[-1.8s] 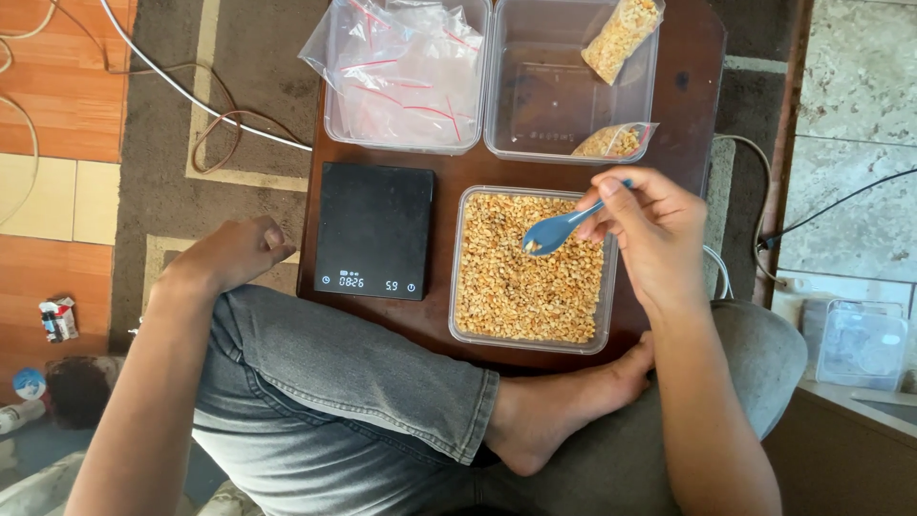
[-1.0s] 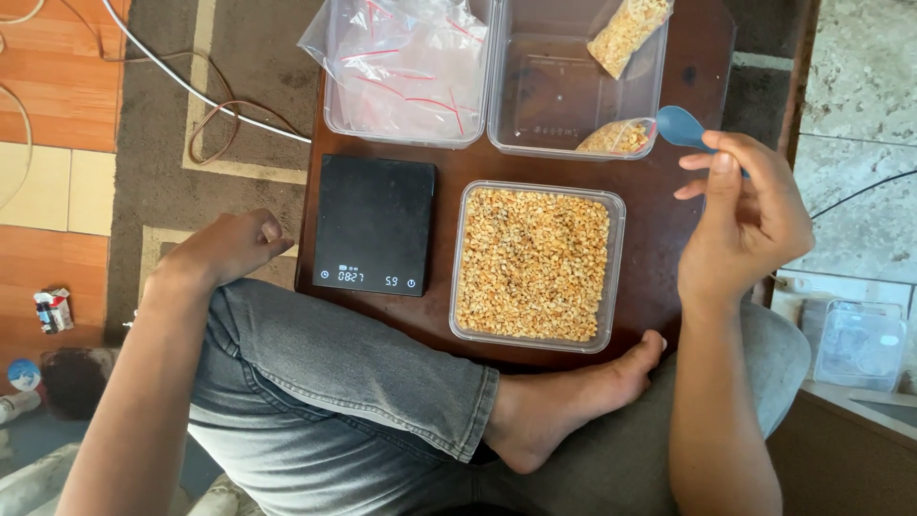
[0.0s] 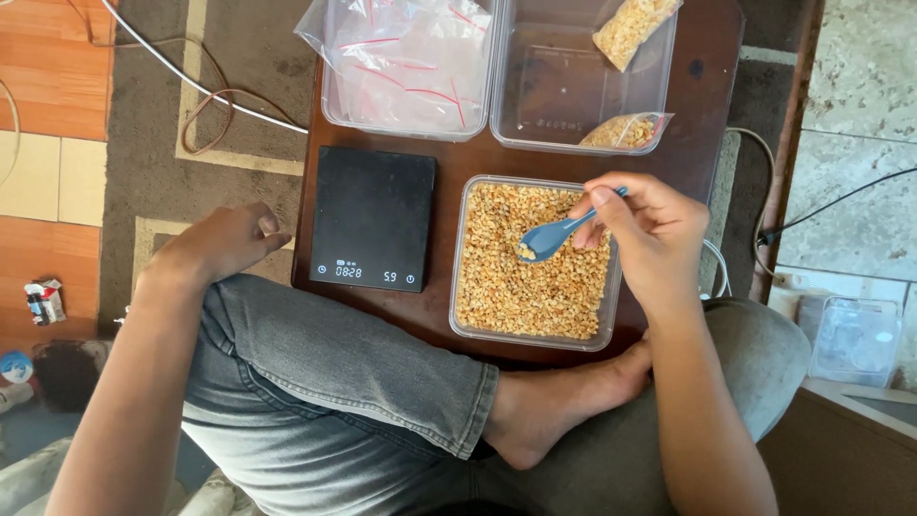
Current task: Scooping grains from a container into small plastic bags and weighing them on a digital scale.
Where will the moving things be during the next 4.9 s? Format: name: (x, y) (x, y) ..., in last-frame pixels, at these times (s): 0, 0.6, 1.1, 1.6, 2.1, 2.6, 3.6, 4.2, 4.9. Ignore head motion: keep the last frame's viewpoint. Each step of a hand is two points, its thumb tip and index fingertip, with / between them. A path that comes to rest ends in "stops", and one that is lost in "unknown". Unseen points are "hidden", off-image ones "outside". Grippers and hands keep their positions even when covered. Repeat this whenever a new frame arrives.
blue plastic spoon: (565, 229) (674, 164) (714, 131) (580, 205) (548, 240) (576, 219) (689, 140) (524, 261) (524, 261)
left hand: (282, 238)/(272, 235) (282, 241)/(275, 239) (283, 243)/(273, 238) (284, 243)/(274, 237) (285, 242)/(276, 236) (285, 242)/(276, 239) (286, 241)/(276, 238) (287, 241)/(276, 236) (281, 169)/(282, 161)
right hand: (598, 197)/(591, 189) (731, 138)/(730, 122) (751, 135)/(754, 119) (600, 196)/(604, 181) (561, 227)/(551, 214) (609, 189)/(603, 179) (717, 145)/(722, 132) (556, 215)/(575, 174) (647, 133)/(648, 118)

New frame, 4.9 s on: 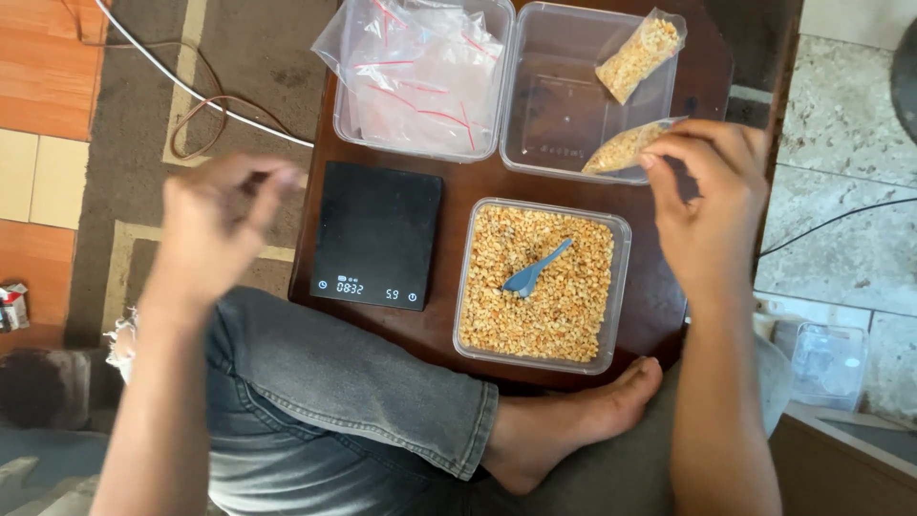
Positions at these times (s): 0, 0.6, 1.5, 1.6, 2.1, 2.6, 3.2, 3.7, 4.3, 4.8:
small zip bag partly filled with grains: (630, 148) (576, 235) (524, 216) (522, 219) (554, 255) (631, 263) (646, 272) (643, 272) (644, 273) (612, 287)
left hand: (288, 173)/(289, 165) (608, 287)/(616, 175) (489, 247)/(536, 119) (479, 246)/(546, 126) (507, 237)/(612, 175) (608, 372)/(621, 226) (601, 302)/(634, 217) (612, 310)/(639, 216) (629, 324)/(634, 217) (620, 363)/(617, 270)
right hand: (644, 161)/(647, 148) (597, 253)/(603, 242) (619, 300)/(602, 180) (615, 297)/(603, 180) (602, 257)/(623, 204) (670, 286)/(690, 293) (687, 337)/(712, 335) (672, 335)/(705, 332) (674, 324)/(711, 323) (628, 324)/(658, 318)

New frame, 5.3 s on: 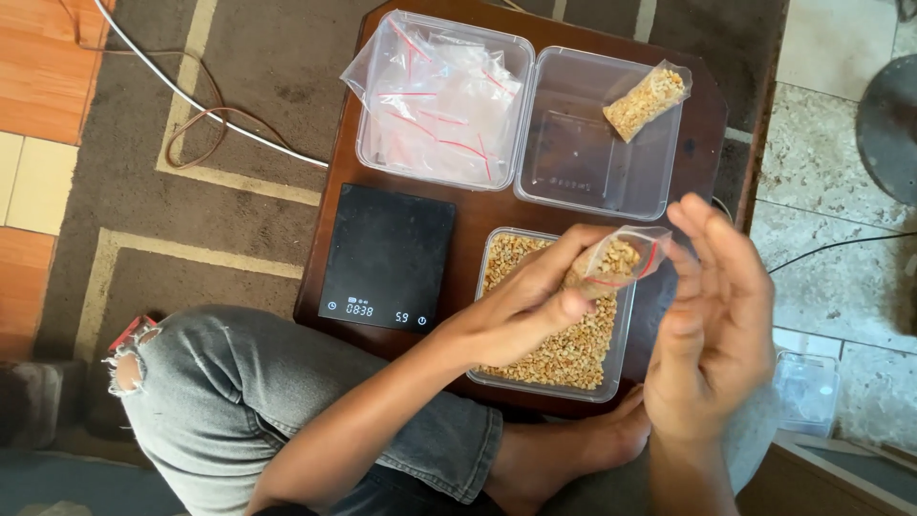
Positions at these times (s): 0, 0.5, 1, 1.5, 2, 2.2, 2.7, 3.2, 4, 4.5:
small zip bag partly filled with grains: (616, 261) (594, 256) (583, 256) (588, 250) (601, 261) (612, 260) (650, 177) (628, 190) stops
left hand: (581, 296)/(627, 244) (578, 263)/(604, 219) (589, 263)/(590, 204) (595, 277)/(593, 227) (616, 303)/(620, 228) (613, 297)/(628, 223) (577, 243)/(557, 159) (569, 237)/(550, 168) (566, 236)/(548, 171) (497, 183)/(495, 154)
right hand: (680, 309)/(718, 223) (703, 324)/(627, 224) (725, 313)/(637, 226) (610, 307)/(625, 270) (608, 301)/(631, 278) (630, 288)/(646, 273) (666, 185)/(676, 172) (633, 195)/(643, 187) (632, 203)/(647, 191) (604, 266)/(593, 250)

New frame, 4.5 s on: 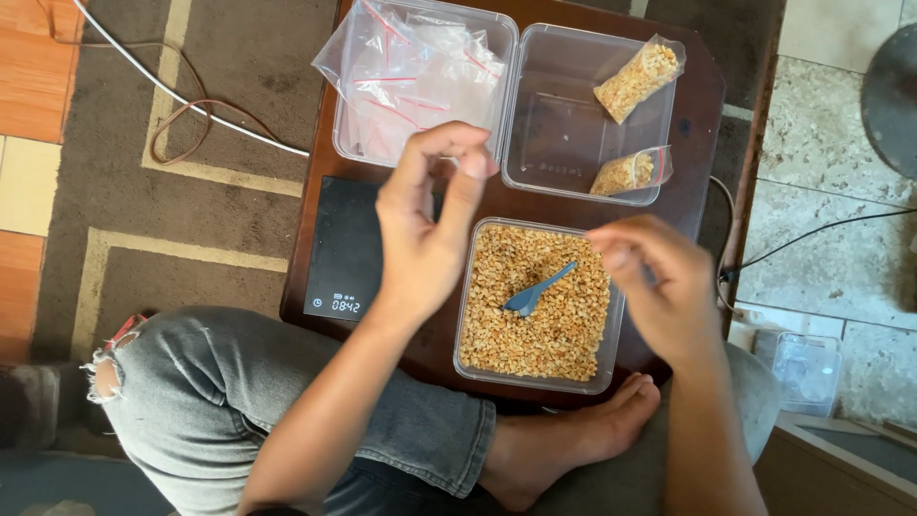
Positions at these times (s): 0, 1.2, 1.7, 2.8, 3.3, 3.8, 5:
blue plastic spoon: (539, 290) (567, 261) (711, 177) (568, 271) (575, 261) (674, 189) (554, 263)
left hand: (485, 168)/(483, 136) (283, 186)/(268, 181) (294, 194)/(275, 192) (293, 190)/(278, 181) (291, 186)/(276, 177) stops
right hand: (604, 252)/(592, 235) (589, 227)/(585, 215) (763, 157)/(762, 153) (555, 258)/(552, 253) (589, 226)/(584, 215) (721, 164)/(719, 158) (565, 240)/(563, 231)

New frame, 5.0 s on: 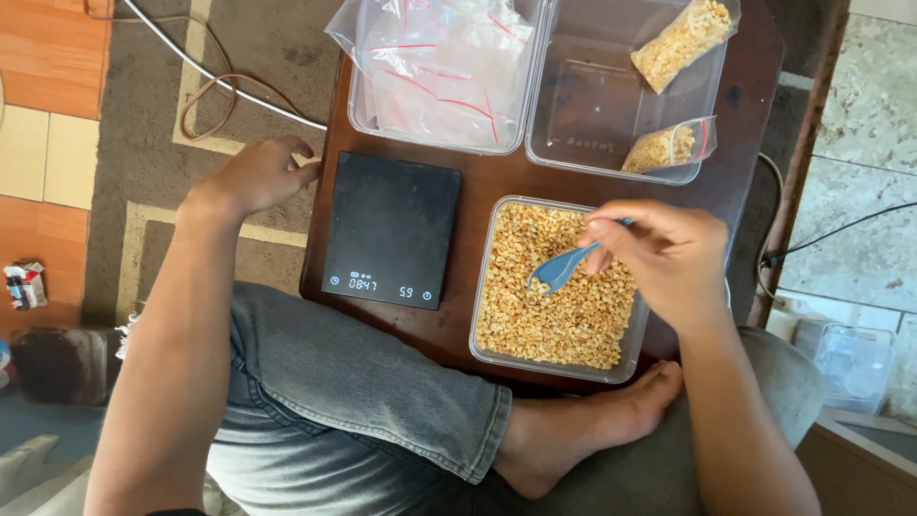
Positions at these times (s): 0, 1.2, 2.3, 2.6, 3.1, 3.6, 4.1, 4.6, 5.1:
blue plastic spoon: (573, 259) (675, 185) (560, 268) (591, 246) (606, 230) (657, 211) (767, 147) (586, 250) (585, 269)
right hand: (595, 228)/(593, 218) (738, 150)/(735, 144) (577, 243)/(567, 235) (618, 209)/(613, 199) (641, 195)/(639, 186) (706, 176)/(706, 166) (818, 138)/(821, 137) (606, 226)/(605, 226) (604, 232)/(603, 225)

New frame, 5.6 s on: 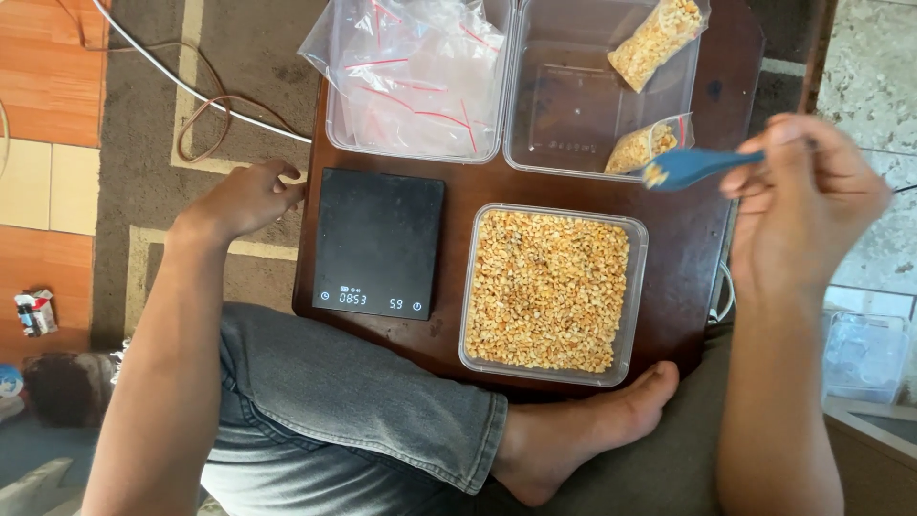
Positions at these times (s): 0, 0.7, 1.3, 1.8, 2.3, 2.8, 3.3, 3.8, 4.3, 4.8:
blue plastic spoon: (709, 163) (585, 249) (581, 249) (594, 237) (605, 230) (680, 183) (728, 141) (538, 291) (582, 262) (746, 134)
right hand: (781, 126)/(777, 122) (613, 222)/(610, 209) (607, 214)/(605, 200) (622, 201)/(620, 192) (635, 192)/(635, 178) (743, 147)/(742, 139) (774, 144)/(774, 142) (547, 265)/(531, 256) (609, 215)/(607, 208) (816, 121)/(817, 116)

